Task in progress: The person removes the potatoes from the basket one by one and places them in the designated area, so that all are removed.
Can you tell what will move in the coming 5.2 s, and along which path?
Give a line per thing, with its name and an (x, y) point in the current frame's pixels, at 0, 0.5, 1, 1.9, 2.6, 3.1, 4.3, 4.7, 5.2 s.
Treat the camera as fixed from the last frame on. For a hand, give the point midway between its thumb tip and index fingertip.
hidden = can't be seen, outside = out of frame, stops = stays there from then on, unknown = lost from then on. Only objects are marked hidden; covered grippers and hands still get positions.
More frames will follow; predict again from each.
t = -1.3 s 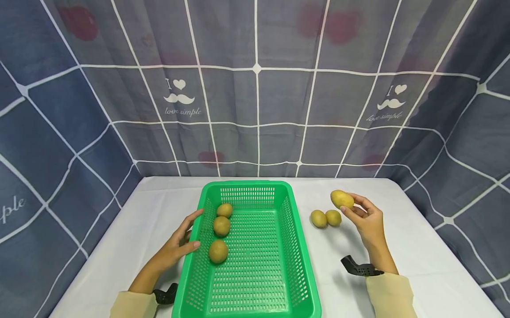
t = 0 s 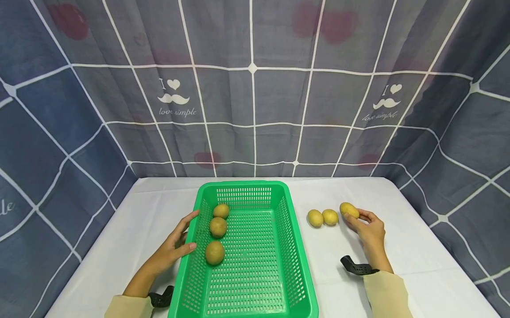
right hand: (351, 215) (349, 219) (348, 220) (348, 220) (350, 219) (357, 212) (337, 205) (326, 211) (313, 212)

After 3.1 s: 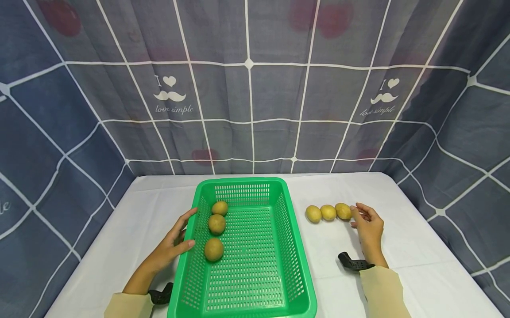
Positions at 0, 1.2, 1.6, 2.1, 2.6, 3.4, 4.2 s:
right hand: (356, 207) (336, 200) (324, 207) (311, 208) (290, 209) (260, 207) (231, 214)

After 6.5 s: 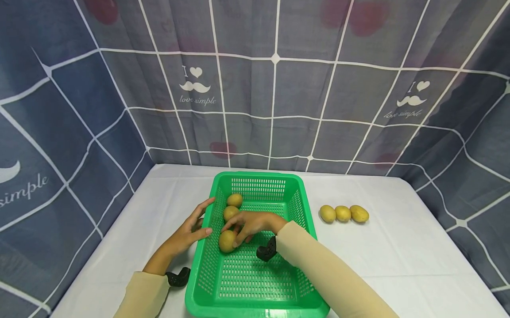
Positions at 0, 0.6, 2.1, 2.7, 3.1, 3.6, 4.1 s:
round brownish potato: (228, 241) (231, 240) (249, 208) (271, 201) (285, 197) (303, 195) (321, 197)
right hand: (225, 242) (227, 241) (247, 210) (269, 203) (285, 199) (303, 197) (322, 198)

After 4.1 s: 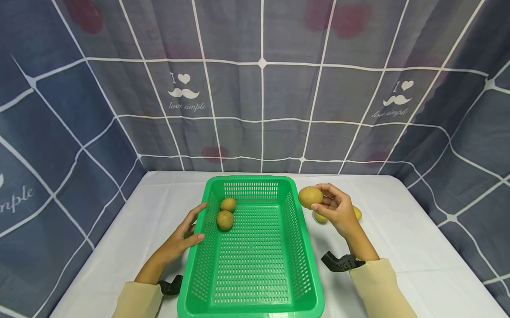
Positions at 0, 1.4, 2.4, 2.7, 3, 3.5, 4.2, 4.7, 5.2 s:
round brownish potato: (311, 198) (352, 195) (351, 213) (345, 218) (338, 223) (332, 228) (329, 230) stops
right hand: (312, 199) (353, 198) (353, 216) (347, 223) (342, 228) (337, 232) (333, 233) stops

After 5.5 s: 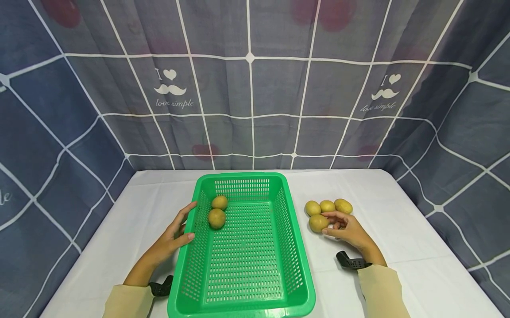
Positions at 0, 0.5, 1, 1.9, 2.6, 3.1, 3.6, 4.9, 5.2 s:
right hand: (324, 226) (330, 217) (322, 202) (283, 194) (266, 191) (252, 191) (236, 194) (217, 211) (217, 214)

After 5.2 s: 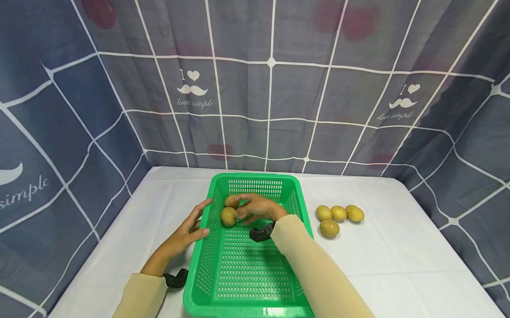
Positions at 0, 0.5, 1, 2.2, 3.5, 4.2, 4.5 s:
round brownish potato: (229, 216) (229, 216) (229, 218) (231, 219) (245, 191) (268, 188) (277, 188)
right hand: (230, 212) (228, 217) (228, 220) (228, 222) (244, 194) (266, 190) (275, 190)

